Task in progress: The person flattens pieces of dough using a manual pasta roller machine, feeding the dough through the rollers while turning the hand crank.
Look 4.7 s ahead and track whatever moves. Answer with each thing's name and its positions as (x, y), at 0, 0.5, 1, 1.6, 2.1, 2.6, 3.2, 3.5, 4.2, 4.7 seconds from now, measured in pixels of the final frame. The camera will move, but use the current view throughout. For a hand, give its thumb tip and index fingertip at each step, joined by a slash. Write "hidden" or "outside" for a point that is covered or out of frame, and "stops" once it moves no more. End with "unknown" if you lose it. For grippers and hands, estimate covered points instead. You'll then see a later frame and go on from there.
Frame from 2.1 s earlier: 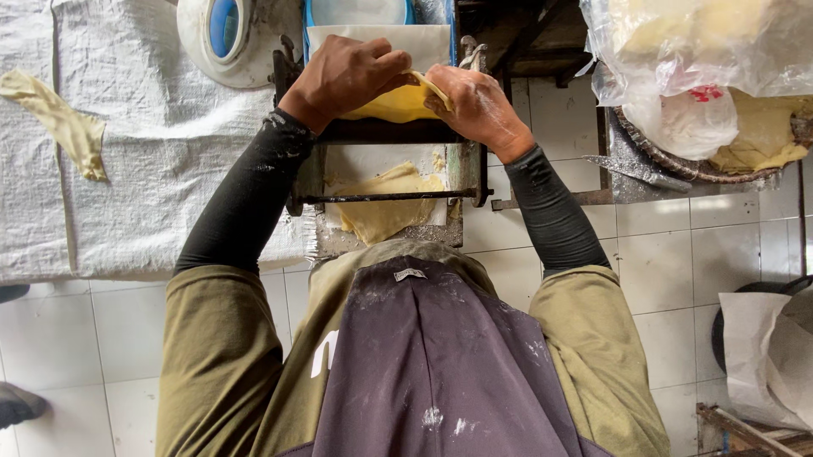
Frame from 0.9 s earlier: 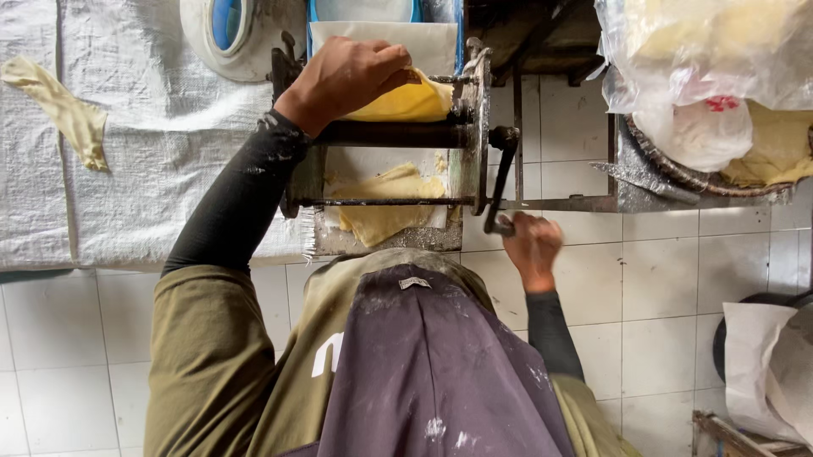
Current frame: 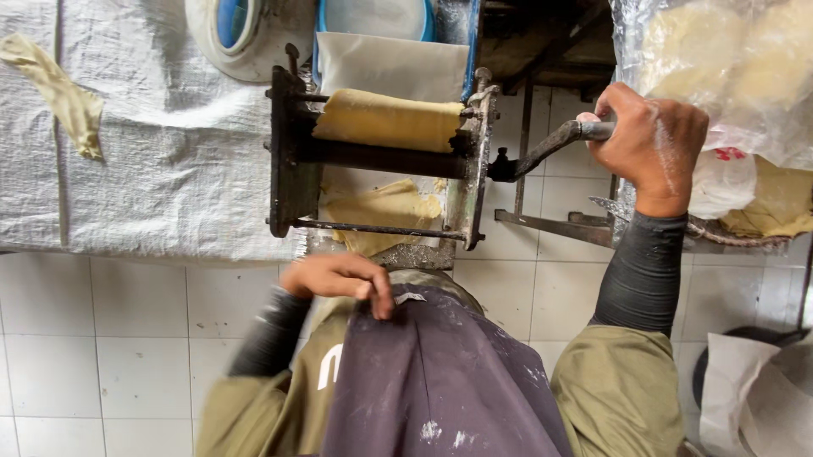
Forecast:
metal hand crank: (549, 143) (556, 126) (563, 116) (535, 110) (509, 211) (560, 144) (537, 203) (561, 100) (565, 173) (521, 179)
yellow dough sheet: (387, 122) (387, 122) (396, 116) (392, 128) (400, 127) (394, 132) (391, 176) (383, 188) (377, 195) (367, 217)
left hand: (368, 286)/(385, 300) (356, 144)/(378, 127) (346, 142)/(363, 123) (376, 155)/(385, 139) (391, 195)/(355, 171) (385, 219)/(352, 193) (361, 224)/(352, 219) (336, 237)/(342, 238) (317, 252)/(322, 255) (305, 266)/(311, 268)
right hand: (589, 114)/(613, 124) (602, 105)/(609, 101) (612, 78)/(620, 83) (564, 66)/(571, 60) (518, 237)/(514, 233) (617, 92)/(615, 89) (576, 230)/(570, 232) (598, 51)/(613, 56) (630, 148)/(634, 156) (521, 207)/(526, 194)

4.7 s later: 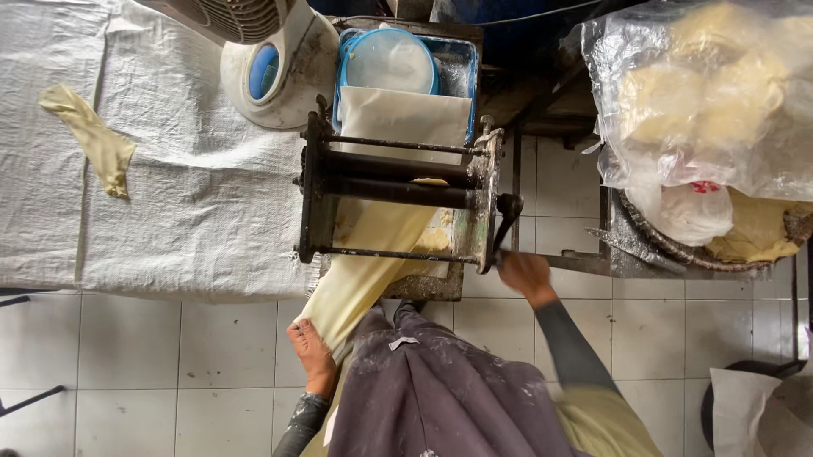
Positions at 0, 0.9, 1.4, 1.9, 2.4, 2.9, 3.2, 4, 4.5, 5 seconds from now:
metal hand crank: (502, 231) (496, 233) (492, 212) (494, 212) (488, 211) (485, 212) stops
yellow dough sheet: (363, 268) (348, 320) (158, 331) (37, 170) (75, 189) stops
yellow dough sheet: (387, 272) (387, 272) (387, 272) (387, 272) (385, 262) (387, 263) (385, 262) (393, 256) (395, 256) (379, 279)
left hand: (303, 316)/(308, 317) (279, 362)/(286, 352) (23, 307)/(52, 297) (22, 290)/(24, 287) (375, 237)/(362, 229) (374, 229)/(363, 228) (380, 222)/(361, 223) (387, 233)/(375, 229) (384, 246)/(388, 243) (397, 274)/(400, 274)
right hand: (504, 257)/(507, 245) (491, 264)/(492, 257) (482, 236)/(489, 234) (488, 237)/(489, 235) (480, 235)/(486, 240) stops

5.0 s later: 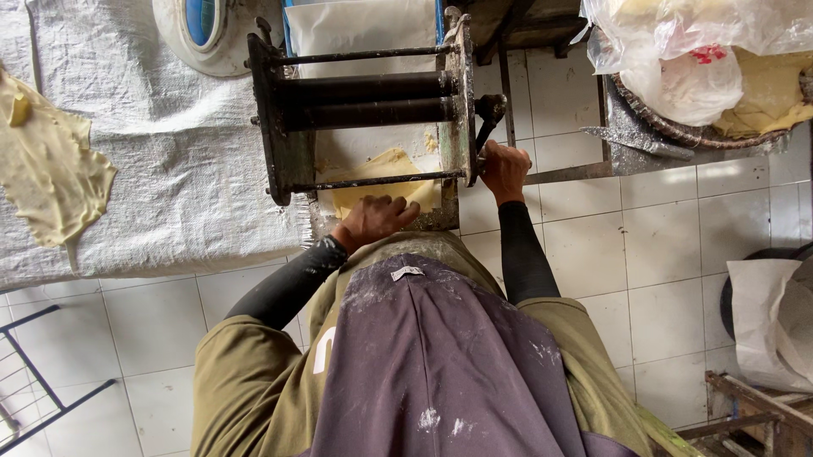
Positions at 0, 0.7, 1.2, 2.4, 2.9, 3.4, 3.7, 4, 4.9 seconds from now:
metal hand crank: (486, 127) (487, 121) (496, 132) (496, 132) (496, 132) (496, 119) (499, 149) (524, 152) (538, 49)
yellow dough sheet: (381, 190) (380, 92) (380, 87) (387, 67) (383, 74) (392, 70) (392, 62) (393, 58) (391, 67)
left hand: (406, 206)/(408, 205) (403, 27)/(393, 17) (385, 20)/(397, 18) (402, 16)/outside (406, 63)/(403, 20) (415, 30)/(404, 27) (411, 28)/(402, 24) (411, 9)/(401, 5) (384, 180)/(389, 182)
right hand: (488, 147)/(491, 153) (486, 149)/(492, 153) (491, 77)/(507, 51) (434, 44)/(434, 27) (431, 51)/(433, 35) (497, 138)/(509, 123) (505, 181)/(523, 193) (559, 159)/(574, 184) (572, 2)/outside

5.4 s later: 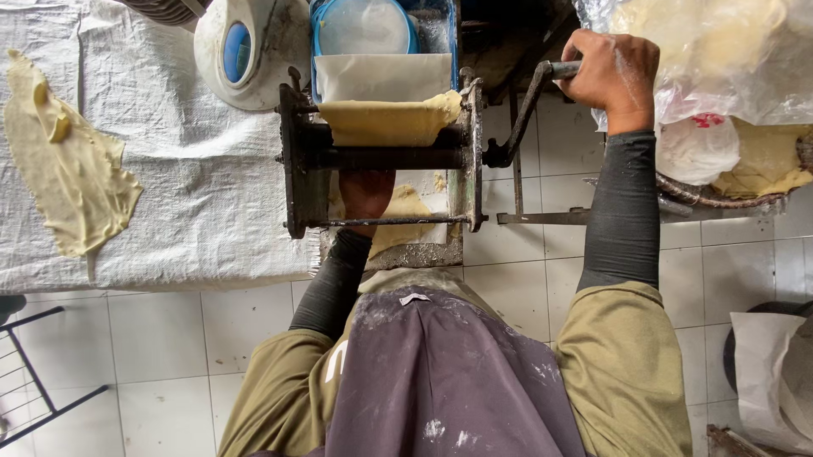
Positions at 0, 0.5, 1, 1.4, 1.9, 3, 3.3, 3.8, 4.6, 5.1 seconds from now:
metal hand crank: (526, 112) (522, 107) (522, 107) (515, 115) (500, 182) (503, 170) (523, 189) (511, 98) (535, 154) (507, 126)
yellow dough sheet: (389, 122) (387, 128) (392, 129) (391, 137) (394, 125) (394, 129) (391, 193) (386, 193) (383, 201) (376, 198)
left hand: (345, 154)/(361, 139) (358, 155)/(381, 138) (395, 150)/(409, 145) (369, 156)/(386, 144) (403, 177)/(357, 165) (377, 230)/(351, 214) (354, 232)/(363, 237) (356, 243)/(364, 247) (343, 253)/(351, 256) (355, 269)/(356, 264)
right hand: (557, 63)/(575, 63) (546, 60)/(567, 56) (543, 56)/(561, 53) (522, 74)/(537, 64) (510, 198)/(515, 206) (500, 190)/(506, 195) (559, 208)/(568, 218) (520, 60)/(531, 62) (582, 142)/(601, 163) (510, 100)/(506, 98)

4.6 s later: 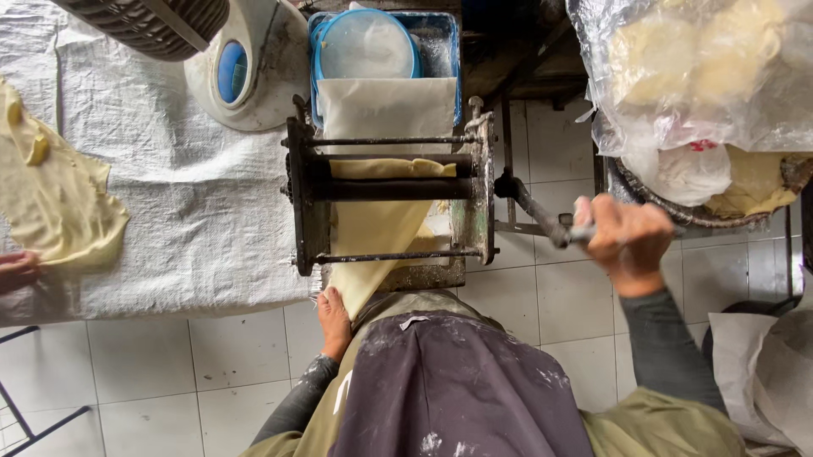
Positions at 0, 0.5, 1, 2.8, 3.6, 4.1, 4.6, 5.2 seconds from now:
metal hand crank: (537, 215) (496, 154) (520, 249) (489, 214) (494, 232) stops
yellow dough sheet: (373, 237) (366, 234) (370, 249) hidden (51, 228) stops
yellow dough sheet: (400, 269) (400, 269) (400, 269) (400, 269) (400, 269) (382, 268) stops
left hand: (332, 288)/(340, 290) (344, 303)/(344, 297) (338, 316)/(345, 318) unknown
right hand: (581, 197)/(600, 219) (500, 131)/(495, 129) (546, 272)/(542, 266) (486, 210)/(490, 218) (467, 245)/(477, 232) (366, 283)/(367, 258) (366, 272)/(364, 255) (373, 261)/(374, 257)

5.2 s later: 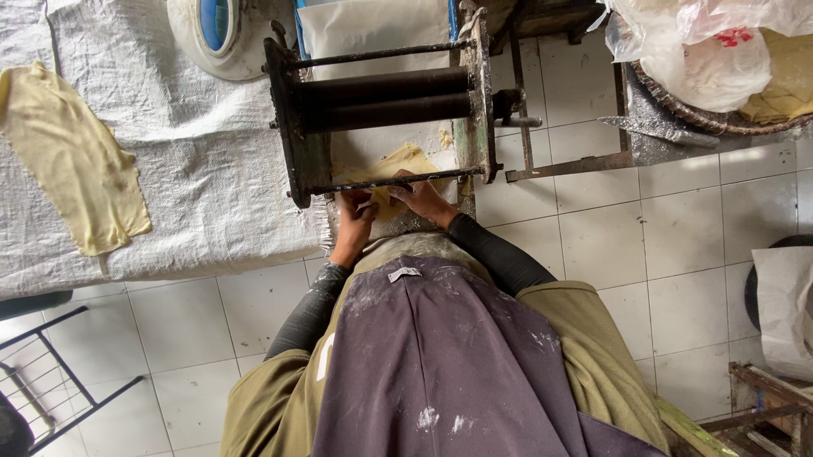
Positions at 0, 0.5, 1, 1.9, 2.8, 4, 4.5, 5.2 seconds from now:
metal hand crank: (511, 114) (511, 114) (511, 114) (511, 114) (511, 114) (503, 124) (540, 153) (563, 110)
yellow dough sheet: (394, 175) (396, 172) (401, 181) (409, 194) (416, 153) (406, 78) (404, 81) (396, 78)
left hand: (375, 205)/(363, 192) (376, 196)/(373, 189) (370, 195)/(371, 193) (351, 186)/(344, 171) (417, 150)/(406, 131) (415, 53)/(408, 43) (425, 40)/(407, 35) (396, 166)/(411, 146)
right hand: (390, 193)/(391, 191) (390, 197)/(387, 184) (416, 183)/(418, 179) (458, 206)/(463, 201) (444, 156)/(458, 137) (501, 150)/(515, 154) (571, 168)/(583, 187) (609, 96)/(631, 106)

